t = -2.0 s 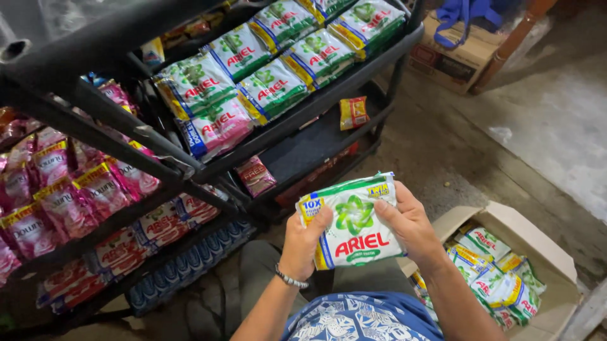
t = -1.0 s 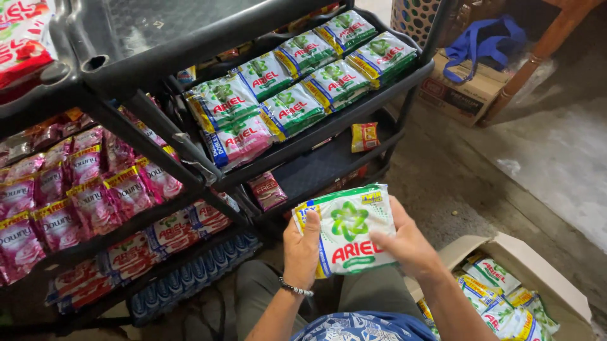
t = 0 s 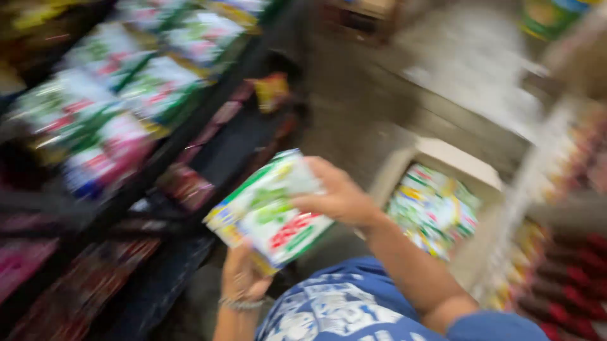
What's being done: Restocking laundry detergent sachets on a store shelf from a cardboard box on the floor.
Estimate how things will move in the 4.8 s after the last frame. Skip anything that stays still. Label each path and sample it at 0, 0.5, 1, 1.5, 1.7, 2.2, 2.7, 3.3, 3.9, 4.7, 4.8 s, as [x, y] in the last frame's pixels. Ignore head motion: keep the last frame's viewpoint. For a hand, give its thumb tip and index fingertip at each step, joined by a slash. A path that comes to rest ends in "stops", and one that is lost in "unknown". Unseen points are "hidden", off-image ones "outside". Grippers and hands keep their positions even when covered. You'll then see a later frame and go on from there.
folded stack of green-and-white Ariel sachets: [273, 210] [333, 204] [334, 189] [338, 188] [342, 184] [340, 192] [338, 194] [342, 195] [349, 195] [294, 188] [289, 187]
strip of green-and-white Ariel sachets: [457, 214] [457, 214] [457, 214] [457, 214] [457, 214] [457, 214] [455, 208] [463, 212] [444, 206] stops
left hand: [252, 245]/[251, 218] [299, 234]/[300, 223] [302, 219]/[298, 205] [311, 221]/[305, 205] [317, 216]/[310, 203] [315, 220]/[310, 212] [314, 222]/[307, 214] [319, 224]/[313, 213] [321, 225]/[315, 214] [282, 200]/[284, 200] [279, 201]/[280, 200]
right hand: [299, 206]/[294, 174] [337, 204]/[329, 185] [432, 247]/[431, 250] [417, 248]/[415, 253] [413, 229]/[416, 227] [402, 217]/[407, 216] [451, 217]/[449, 221] [466, 216]/[471, 217] [408, 221]/[407, 220] [310, 190]/[308, 186] [306, 187]/[305, 184]

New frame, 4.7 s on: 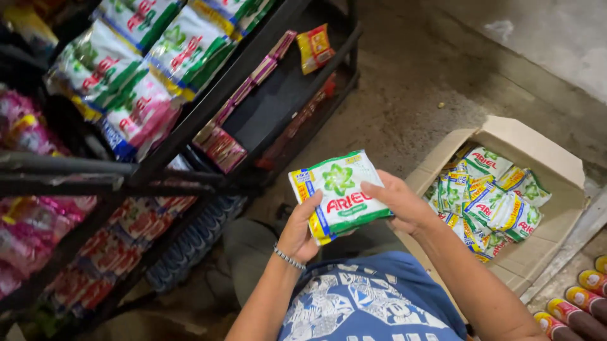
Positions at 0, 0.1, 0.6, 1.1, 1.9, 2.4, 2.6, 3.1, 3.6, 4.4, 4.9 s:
folded stack of green-and-white Ariel sachets: [341, 195] [338, 194] [337, 190] [244, 53] [180, 2] outside stops
strip of green-and-white Ariel sachets: [517, 217] [517, 217] [517, 217] [517, 217] [517, 217] [517, 217] [517, 217] [517, 217] [517, 217] [502, 195] [513, 184]
left hand: [326, 195]/[328, 193] [323, 195]/[323, 192] [330, 211]/[328, 190] [216, 82]/[211, 71] [155, 14]/[148, 19] [160, 12]/[141, 5] [170, 11]/outside [385, 200]/[388, 202] [360, 171]/[372, 165] [365, 161]/[376, 161] [367, 159]/[378, 159]
right hand: [359, 186]/[357, 179] [354, 183]/[353, 177] [359, 192]/[352, 173] [249, 58]/[245, 22] outside outside outside [412, 204]/[408, 194] [479, 227]/[458, 225] [477, 213]/[476, 207] [509, 206]/[494, 204]

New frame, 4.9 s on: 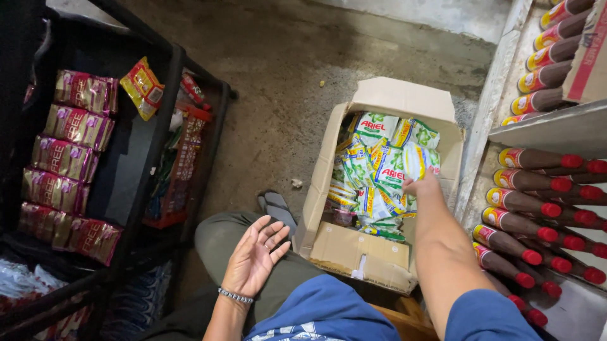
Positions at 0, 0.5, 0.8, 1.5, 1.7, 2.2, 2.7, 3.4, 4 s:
strip of green-and-white Ariel sachets: [420, 164] [422, 167] [406, 195] [215, 325] outside outside outside outside outside
left hand: [252, 231]/[268, 219] [259, 228]/[273, 217] [262, 229]/[278, 216] [206, 280]/[231, 260] outside/[174, 324] outside outside outside outside
right hand: [433, 167]/[420, 170] [431, 170]/[427, 169] [406, 207]/[412, 196] [293, 261]/[291, 227] outside/[200, 303] outside outside outside outside

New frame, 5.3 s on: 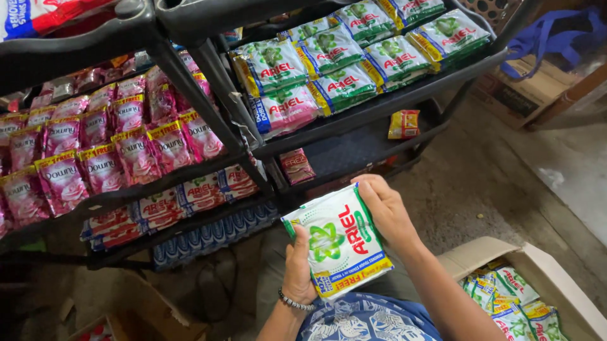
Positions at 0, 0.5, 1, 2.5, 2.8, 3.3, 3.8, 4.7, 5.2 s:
strip of green-and-white Ariel sachets: [338, 242] [331, 236] [332, 238] [339, 243] [336, 241] [324, 224] [304, 253] [356, 198] [353, 213]
left hand: [299, 229]/[325, 224] [306, 234]/[323, 229] [315, 238]/[324, 232] [319, 240]/[331, 231] [306, 233]/[326, 227] [280, 229]/[309, 213] [280, 221]/[313, 199] [327, 228]/[321, 205] [328, 236]/[305, 175]
right hand: [364, 187]/[352, 190] [358, 219]/[351, 209] [359, 227]/[349, 211] [359, 211]/[350, 214] [362, 212]/[353, 222] [326, 240]/[331, 226] [294, 300]/[287, 290] [371, 185]/[365, 159] [360, 198]/[354, 175]

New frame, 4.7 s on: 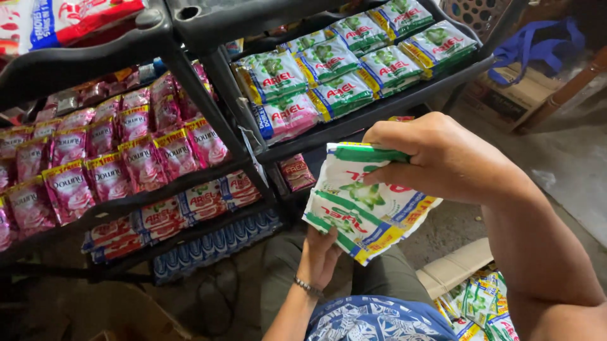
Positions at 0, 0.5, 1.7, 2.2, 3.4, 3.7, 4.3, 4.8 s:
strip of green-and-white Ariel sachets: [365, 201] [361, 211] [356, 224] [350, 229] [364, 223] [368, 229] [372, 229] [373, 231]
left hand: [335, 231]/[331, 209] [337, 231]/[316, 175] [344, 235]/[339, 205] [344, 241]/[338, 218] [347, 218]/[346, 199] [351, 214]/[350, 200] [349, 223]/[353, 210] [350, 212]/[352, 206]
right hand: [378, 184]/[374, 159] [368, 196]/[362, 174] [374, 219]/[381, 189] [390, 215]/[407, 183] [375, 217]/[367, 197] [380, 219]/[374, 206] [380, 223]/[370, 203] [373, 234]/[375, 213]

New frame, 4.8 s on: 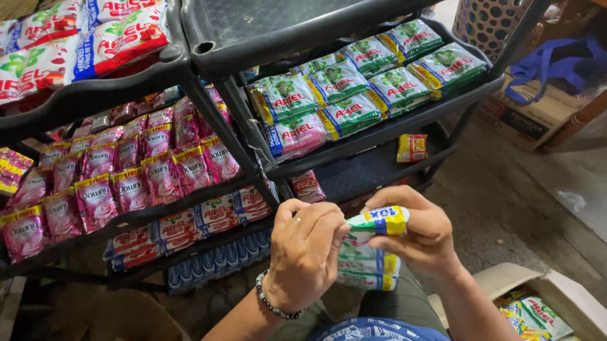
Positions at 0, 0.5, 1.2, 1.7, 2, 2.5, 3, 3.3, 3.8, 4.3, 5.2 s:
strip of green-and-white Ariel sachets: [370, 244] [373, 244] [365, 244] [349, 240] [368, 231] [364, 226] [356, 248] [352, 247] [355, 247] [355, 251] [361, 256]
left hand: [346, 225]/[347, 220] [362, 233]/[355, 218] [355, 223]/[355, 221] [330, 224]/[306, 195] [333, 255]/[324, 230] [341, 265]/[341, 235] [335, 277]/[345, 233] [340, 270]/[353, 236] [328, 261]/[339, 231] [332, 258]/[341, 232] [344, 269]/[343, 243]
right hand: [371, 247]/[372, 226] [393, 221]/[385, 215] [378, 232]/[373, 224] [379, 243]/[386, 218] [399, 223]/[410, 202] [394, 220]/[403, 201] [387, 233]/[392, 215] [384, 232]/[380, 208] [393, 236]/[382, 214] [392, 242]/[387, 225] [403, 235]/[393, 220]

